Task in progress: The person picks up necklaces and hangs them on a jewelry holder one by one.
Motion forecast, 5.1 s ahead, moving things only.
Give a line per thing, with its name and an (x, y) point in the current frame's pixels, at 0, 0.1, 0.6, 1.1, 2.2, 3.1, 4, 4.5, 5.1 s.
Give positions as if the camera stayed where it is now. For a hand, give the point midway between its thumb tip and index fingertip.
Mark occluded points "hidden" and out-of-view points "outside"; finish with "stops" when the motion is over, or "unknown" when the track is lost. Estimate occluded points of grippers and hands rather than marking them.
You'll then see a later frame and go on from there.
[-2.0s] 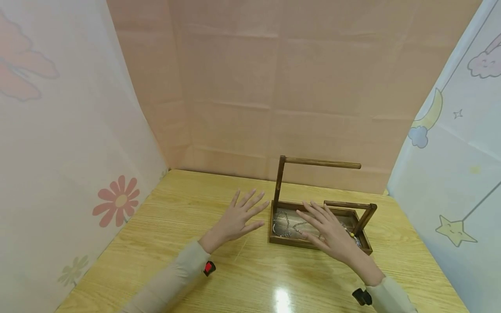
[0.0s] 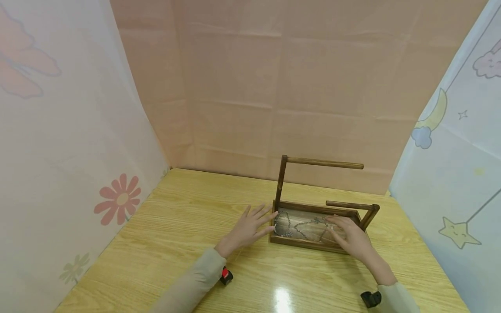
colorful beaded necklace: (332, 228) (332, 228) (332, 228) (332, 228) (332, 228) (334, 223) (337, 225) (340, 226) (345, 221)
right hand: (333, 228) (335, 227) (341, 229) (340, 233) (340, 240) (340, 239) (342, 235) (345, 230) (346, 228)

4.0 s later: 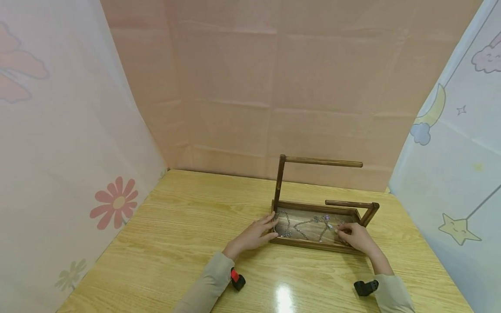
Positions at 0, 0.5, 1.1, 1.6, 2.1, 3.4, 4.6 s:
colorful beaded necklace: (337, 231) (340, 232) (344, 232) (344, 231) (344, 231) (344, 228) (349, 222)
right hand: (342, 234) (345, 229) (345, 227) (347, 225) (350, 223) (356, 218) (365, 210)

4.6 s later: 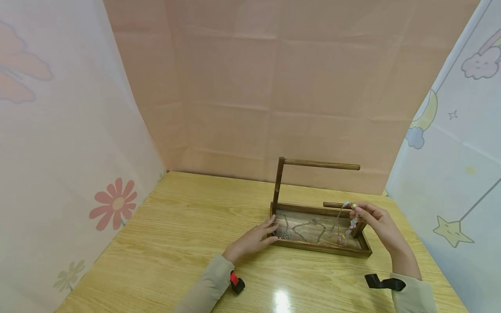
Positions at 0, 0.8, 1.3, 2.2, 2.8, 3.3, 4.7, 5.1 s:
colorful beaded necklace: (347, 223) (344, 219) (337, 217) (329, 212) (324, 210) (322, 209) (317, 204) (315, 201)
right hand: (362, 211) (360, 207) (353, 205) (344, 200) (340, 196) (336, 193) (330, 186) (328, 183)

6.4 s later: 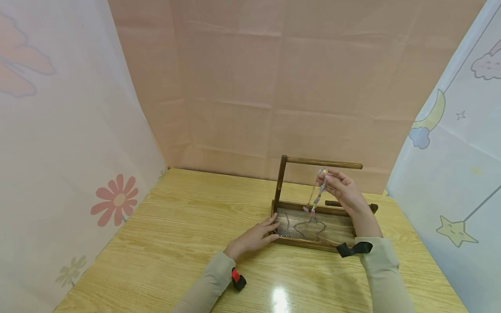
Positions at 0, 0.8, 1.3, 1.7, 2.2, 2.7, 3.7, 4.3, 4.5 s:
colorful beaded necklace: (315, 193) (318, 188) (321, 187) (324, 187) (329, 186) (336, 187) (348, 187) (355, 187) (356, 186)
right hand: (331, 176) (333, 170) (337, 169) (340, 169) (346, 168) (353, 169) (366, 169) (374, 169) (375, 167)

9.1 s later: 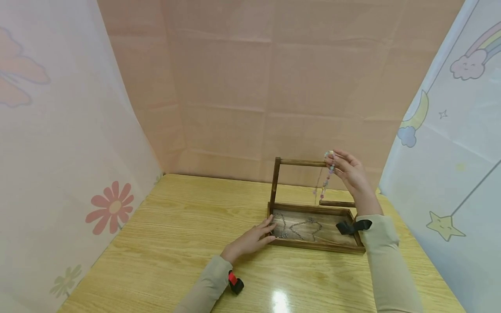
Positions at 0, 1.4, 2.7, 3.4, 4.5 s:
colorful beaded necklace: (324, 177) (314, 178) (304, 177) (299, 179) (291, 182)
right hand: (340, 153) (331, 153) (319, 153) (312, 155) (302, 160)

